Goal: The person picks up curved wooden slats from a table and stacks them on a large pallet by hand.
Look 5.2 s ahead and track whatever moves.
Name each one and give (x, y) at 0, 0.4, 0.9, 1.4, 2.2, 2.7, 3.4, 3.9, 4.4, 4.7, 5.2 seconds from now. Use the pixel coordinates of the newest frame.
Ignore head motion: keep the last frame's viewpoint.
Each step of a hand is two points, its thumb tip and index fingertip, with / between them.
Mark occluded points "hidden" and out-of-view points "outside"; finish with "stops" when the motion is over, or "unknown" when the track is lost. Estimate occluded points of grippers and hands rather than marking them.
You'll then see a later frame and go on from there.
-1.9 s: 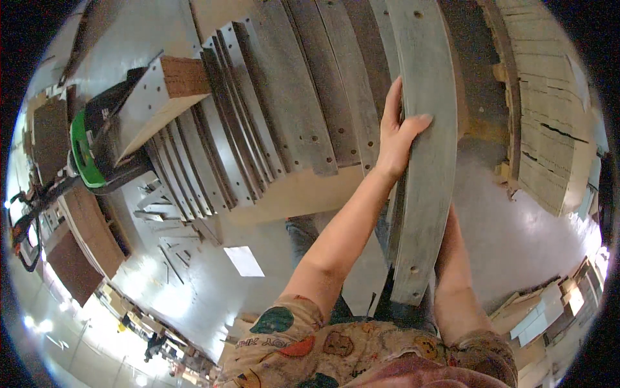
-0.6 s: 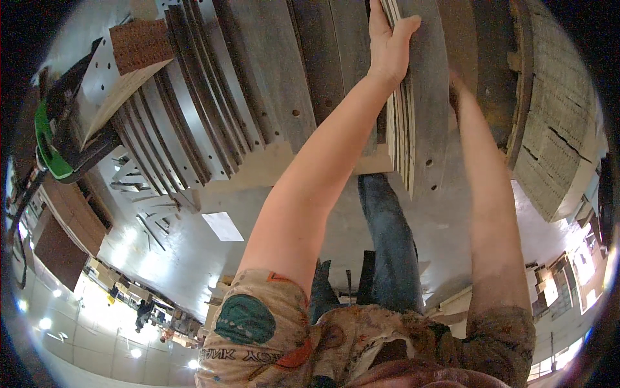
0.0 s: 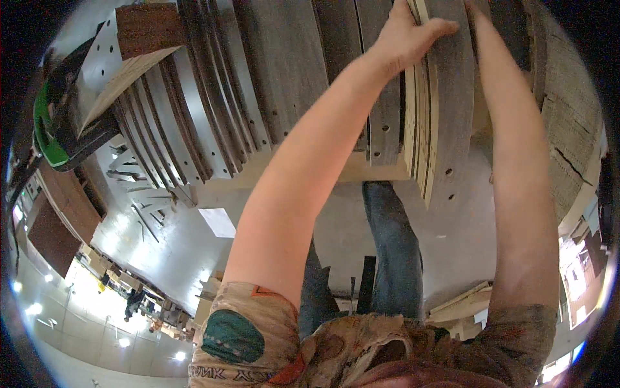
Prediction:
bundle of grey curved wooden slats: (446, 53) (449, 76) (435, 78) (446, 72) (459, 84) (486, 83) (424, 61) (319, 9) stops
bundle of grey curved wooden slats: (99, 70) (99, 70) (99, 70) (99, 70) (99, 70) (99, 70) (99, 70) (99, 70) (113, 103) (115, 102) (132, 160)
left hand: (458, 14)/outside (308, 35)/(269, 26) (361, 53)/(306, 24) (424, 80)/(407, 77) (442, 104)/(401, 76) (417, 95)/(388, 68) (426, 95)/(403, 69) (175, 90)/(192, 91) (110, 70)/(135, 58) (120, 72)/(139, 64) (173, 151)/(183, 143)
right hand: outside (465, 45)/(447, 47) (463, 66)/(438, 65) (406, 120)/(436, 92) (438, 126)/(437, 110) (482, 97)/(473, 110) (464, 53)/(451, 55) (382, 52)/(384, 36) (113, 57)/(150, 20) (129, 65)/(164, 35) (181, 174)/(188, 133)

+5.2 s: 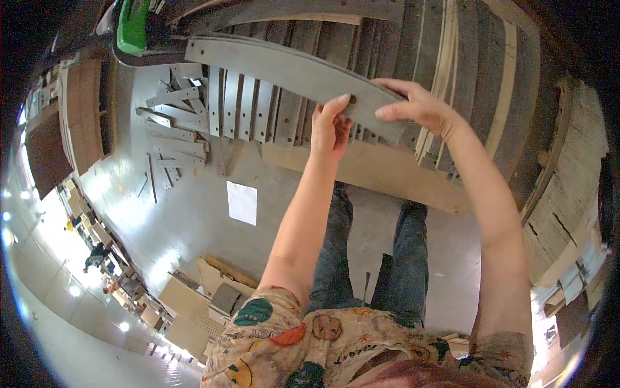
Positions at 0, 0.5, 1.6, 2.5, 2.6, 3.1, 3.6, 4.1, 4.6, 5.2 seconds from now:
bundle of grey curved wooden slats: (295, 78) (406, 158) (514, 134) hidden hidden hidden hidden hidden hidden hidden
bundle of grey curved wooden slats: (300, 10) (300, 10) (300, 10) (287, 28) (285, 31) (278, 41) (330, 123) (518, 205) (556, 220) (518, 153)
left hand: (338, 98)/(344, 97) (409, 148)/(412, 141) (438, 106)/(423, 100) (282, 13)/(293, 22) (271, 10)/(285, 17) (259, 27)/(284, 24) (280, 98)/(291, 91) (467, 177)/(466, 165) (511, 138)/(493, 117) (457, 80)/(424, 51)
right hand: (381, 117)/(372, 92) (442, 284)/(449, 236) (516, 144)/(512, 146) outside/(407, 6) outside (349, 54)/(349, 49) (402, 216)/(422, 177) (455, 240)/(471, 200) (526, 225)/(524, 207) (515, 129)/(504, 123)

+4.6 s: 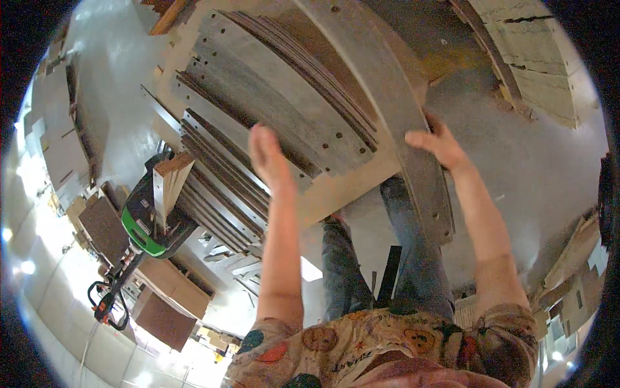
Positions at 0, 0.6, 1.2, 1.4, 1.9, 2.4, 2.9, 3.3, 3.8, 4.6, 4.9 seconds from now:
bundle of grey curved wooden slats: (392, 92) (335, 70) (331, 70) (345, 82) hidden hidden hidden hidden hidden hidden hidden
bundle of grey curved wooden slats: (165, 184) (165, 184) (165, 184) (165, 184) (165, 184) (167, 213) (193, 216) (247, 227) (268, 233) (377, 70) (358, 74)
left hand: (262, 133)/(255, 131) (244, 126)/(217, 146) (248, 125)/(223, 145) (247, 125)/(220, 143) (238, 131)/(233, 137) (159, 201)/(172, 182) (190, 220)/(192, 208) (255, 240)/(268, 224) (241, 244)/(246, 223) (240, 147)/(229, 154) (257, 138)/(239, 150)
right hand: (404, 137)/(404, 107) (329, 51)/(335, 51) (332, 39)/(338, 45) (349, 45)/(351, 53) (311, 36)/(311, 32) (146, 175)/(153, 160) (197, 218)/(201, 193) (268, 247)/(256, 216) (341, 286)/(321, 234) (364, 64)/(363, 66) (333, 55)/(333, 58)

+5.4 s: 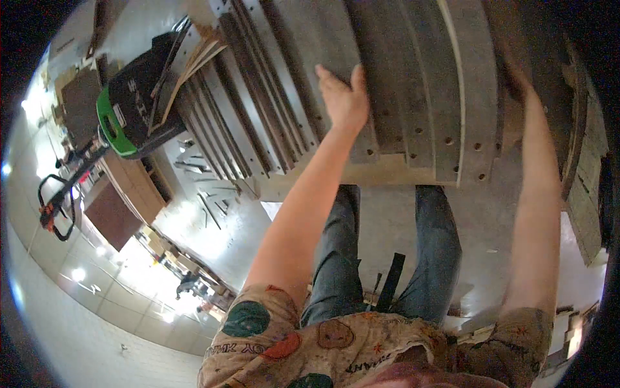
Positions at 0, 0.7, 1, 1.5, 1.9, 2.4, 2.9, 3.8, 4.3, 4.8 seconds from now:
bundle of grey curved wooden slats: (184, 73) (205, 103) (216, 118) (237, 146) (285, 171) (524, 168) (515, 73) (476, 61) stops
small bunch of dark grey wooden slats: hidden hidden hidden hidden hidden hidden hidden (351, 56) (368, 51) (421, 55)
left hand: (361, 71)/(318, 67) (215, 116)/(234, 107) (210, 120)/(230, 108) (237, 143)/(246, 133) (315, 213)/(316, 189) (477, 255)/(461, 192) (415, 164)/(400, 148) (358, 131)/(336, 120) (304, 216)/(308, 213) (300, 212)/(305, 208)
right hand: (504, 39)/(501, 50) (191, 21)/(223, 4) (193, 32)/(218, 19) (297, 193)/(313, 163) (359, 268)/(361, 225) (521, 195)/(495, 181) (509, 42)/(510, 56) (457, 72)/(463, 59) (355, 82)/(396, 51) (414, 105)/(451, 90)

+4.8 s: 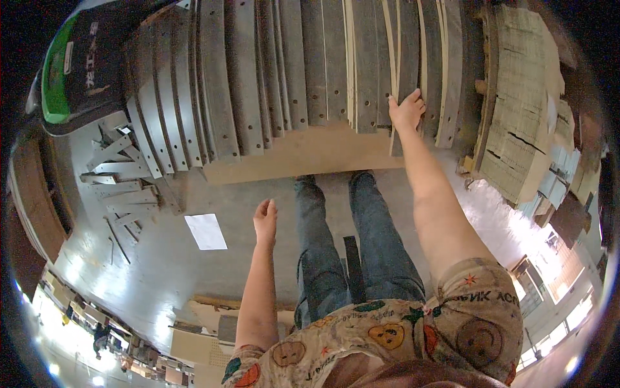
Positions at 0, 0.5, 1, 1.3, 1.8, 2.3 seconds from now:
bundle of grey curved wooden slats: (451, 68) (451, 68) (451, 68) (451, 68) (459, 60) (465, 61)
small bunch of dark grey wooden slats: (407, 63) (401, 71) (418, 79) (423, 65) stops
left hand: (272, 200)/(269, 200) (385, 88)/(372, 85) (403, 74)/(382, 68) (391, 93)/(374, 92) (292, 253)/(296, 256) (329, 242)/(329, 244)
right hand: (390, 97)/(419, 88) (443, 106)/(459, 100) (457, 91)/(453, 97) (441, 81)/(460, 74) (442, 91)/(464, 80) (451, 83)/(469, 72)

